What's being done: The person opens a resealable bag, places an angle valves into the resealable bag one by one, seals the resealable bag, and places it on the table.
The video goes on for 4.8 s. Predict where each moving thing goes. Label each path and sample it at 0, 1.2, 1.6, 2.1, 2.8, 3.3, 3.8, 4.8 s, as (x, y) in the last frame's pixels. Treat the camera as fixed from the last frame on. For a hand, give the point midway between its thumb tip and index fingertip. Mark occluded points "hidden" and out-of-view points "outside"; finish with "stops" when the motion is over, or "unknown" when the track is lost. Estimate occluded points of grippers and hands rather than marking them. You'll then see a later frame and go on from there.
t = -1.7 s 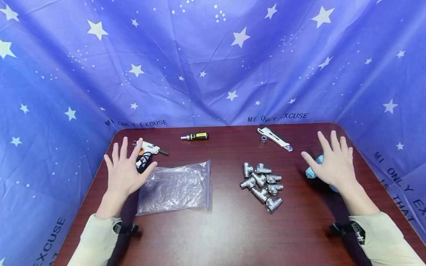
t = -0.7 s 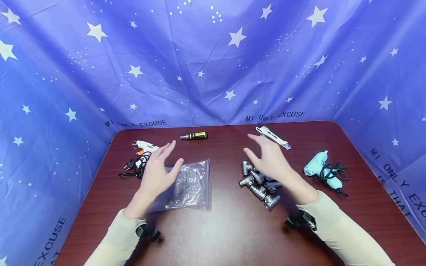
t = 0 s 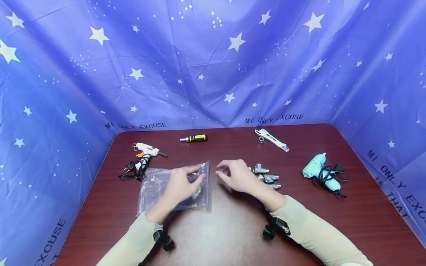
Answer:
clear resealable plastic bag: (175, 188) (178, 185) (179, 185) (179, 184) (182, 186) (184, 191) (186, 189) (186, 184)
left hand: (205, 171) (204, 181) (202, 180) (198, 178) (192, 174) (198, 177) (204, 179) (206, 182)
right hand: (219, 171) (216, 179) (219, 179) (221, 179) (224, 179) (216, 174) (206, 192) (203, 188)

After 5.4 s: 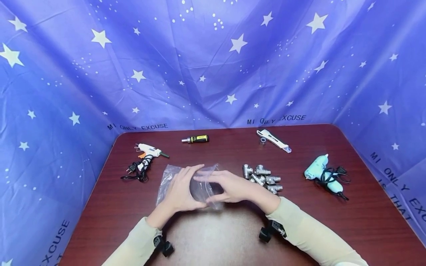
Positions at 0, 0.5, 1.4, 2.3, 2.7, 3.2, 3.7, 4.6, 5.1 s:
chrome angle valve: (248, 171) (248, 171) (233, 170) (204, 179) hidden hidden hidden hidden hidden
chrome angle valve: hidden (248, 186) (248, 186) hidden hidden (247, 185) (246, 183) (225, 171) (212, 176)
right hand: (203, 191) (232, 167) (232, 171) (205, 175) (219, 174) (245, 184) (249, 186) (226, 172) (215, 177)

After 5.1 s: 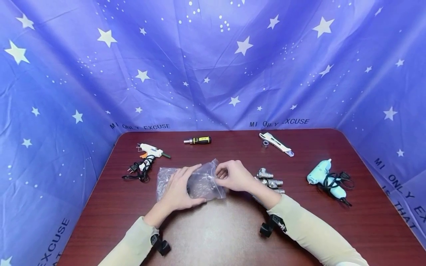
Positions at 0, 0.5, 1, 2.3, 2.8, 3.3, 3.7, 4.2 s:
chrome angle valve: (214, 178) (205, 183) (197, 188) hidden hidden hidden hidden hidden
chrome angle valve: (265, 174) (265, 174) (265, 174) (265, 172) (265, 167) (249, 163) (236, 168) (225, 177)
right hand: (217, 179) (212, 179) (205, 181) (266, 170) (267, 167) (250, 164) (237, 169) (226, 178)

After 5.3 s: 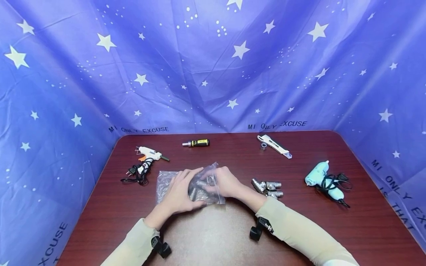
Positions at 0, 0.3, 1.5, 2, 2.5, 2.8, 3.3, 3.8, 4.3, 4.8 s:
chrome angle valve: (259, 186) (259, 186) hidden (259, 184) (260, 184) (251, 181) (229, 185) (217, 191) (208, 194) (206, 195)
right hand: (204, 185) (203, 185) (248, 180) (257, 185) (257, 185) (251, 180) (229, 186) (217, 195) (212, 197) (215, 193)

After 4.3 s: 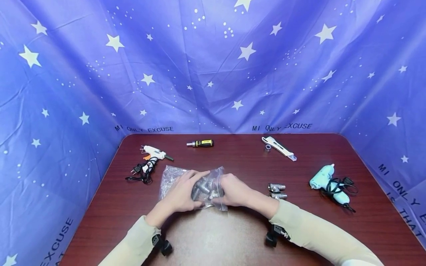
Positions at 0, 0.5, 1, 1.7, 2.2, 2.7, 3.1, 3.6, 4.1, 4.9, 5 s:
chrome angle valve: (277, 188) (277, 188) (277, 188) (277, 188) (277, 188) (275, 185) (276, 181) (258, 175) (228, 184) (213, 186) (213, 186)
right hand: (216, 198) (219, 193) (211, 195) (231, 189) (262, 177) (274, 185) (276, 184) (258, 178) (227, 187) (223, 193) (224, 194)

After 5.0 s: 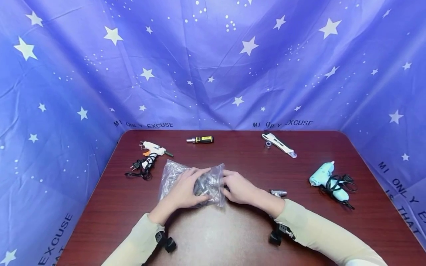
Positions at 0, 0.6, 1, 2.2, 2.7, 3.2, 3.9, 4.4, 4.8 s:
chrome angle valve: (263, 201) (263, 201) (263, 201) (263, 201) (261, 198) (254, 189) (223, 186) (212, 188) (211, 188)
right hand: (224, 190) (219, 188) (221, 185) (261, 195) (262, 202) (256, 193) (225, 189) (221, 191) (220, 191)

